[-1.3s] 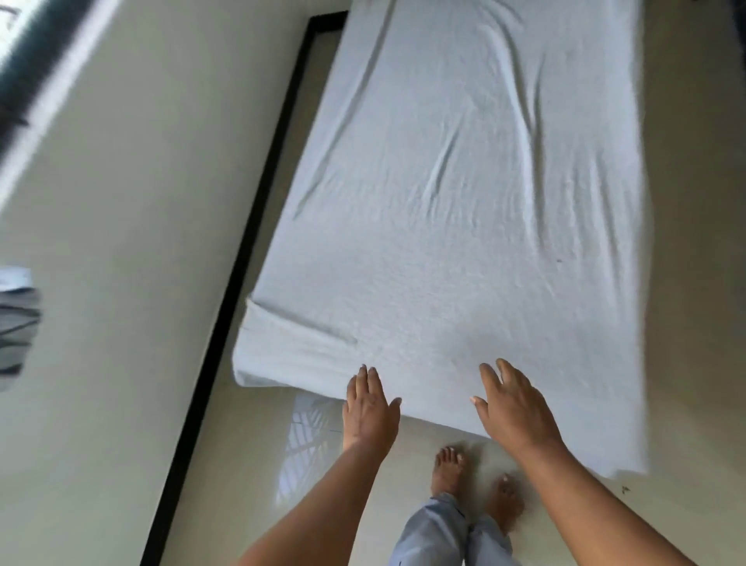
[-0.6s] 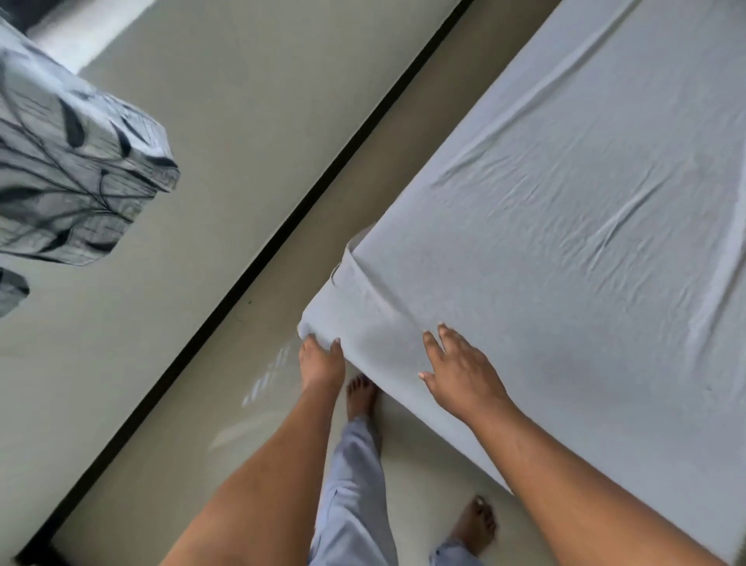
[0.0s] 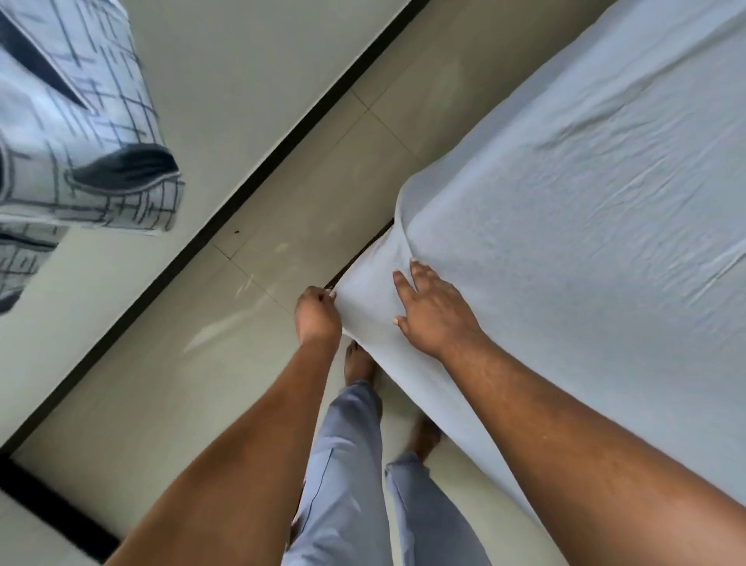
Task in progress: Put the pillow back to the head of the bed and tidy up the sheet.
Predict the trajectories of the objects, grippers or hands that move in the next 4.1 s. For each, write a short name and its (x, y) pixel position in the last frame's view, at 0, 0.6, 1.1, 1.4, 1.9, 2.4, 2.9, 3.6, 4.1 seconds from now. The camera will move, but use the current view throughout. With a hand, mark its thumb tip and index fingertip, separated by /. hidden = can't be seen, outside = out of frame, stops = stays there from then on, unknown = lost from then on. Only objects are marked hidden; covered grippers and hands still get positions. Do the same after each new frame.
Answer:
white bed sheet: (629, 245) (592, 222) (583, 223) (572, 236) (633, 248) (724, 213) stops
left hand: (324, 296)/(327, 302) (334, 265)/(351, 282) (366, 273)/(374, 283) (367, 275)/(371, 284) (354, 241)/(341, 261) (693, 529)/(662, 426) outside outside outside
right hand: (391, 311)/(398, 262) (375, 313)/(368, 256) (381, 327)/(379, 262) (396, 335)/(406, 281) (470, 376)/(495, 327) outside outside outside outside

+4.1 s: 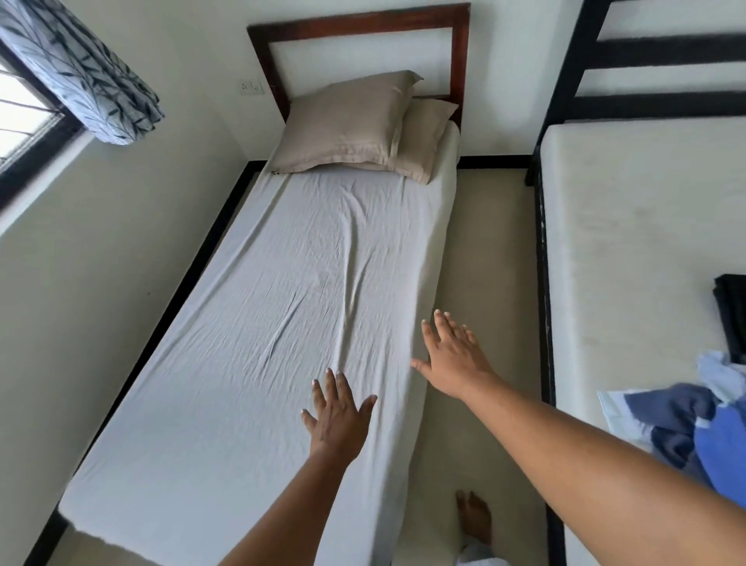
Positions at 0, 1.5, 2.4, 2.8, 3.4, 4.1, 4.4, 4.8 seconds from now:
white bed sheet: (297, 315) (297, 315) (322, 291) (323, 290) (324, 298) (330, 292) (332, 283) (348, 270)
left hand: (371, 394)/(336, 373) (401, 216)/(381, 233) (439, 262)/(437, 256) (436, 261)/(431, 262) (436, 324)/(435, 318) (428, 333)/(427, 323) (424, 302)/(420, 309) (429, 241)/(406, 242)
right hand: (412, 355)/(427, 316) (423, 186)/(404, 180) (442, 201)/(441, 203) (439, 207)/(436, 211) (436, 256)/(412, 266) (445, 253)/(422, 262) (430, 254)/(417, 260) (433, 225)/(411, 217)

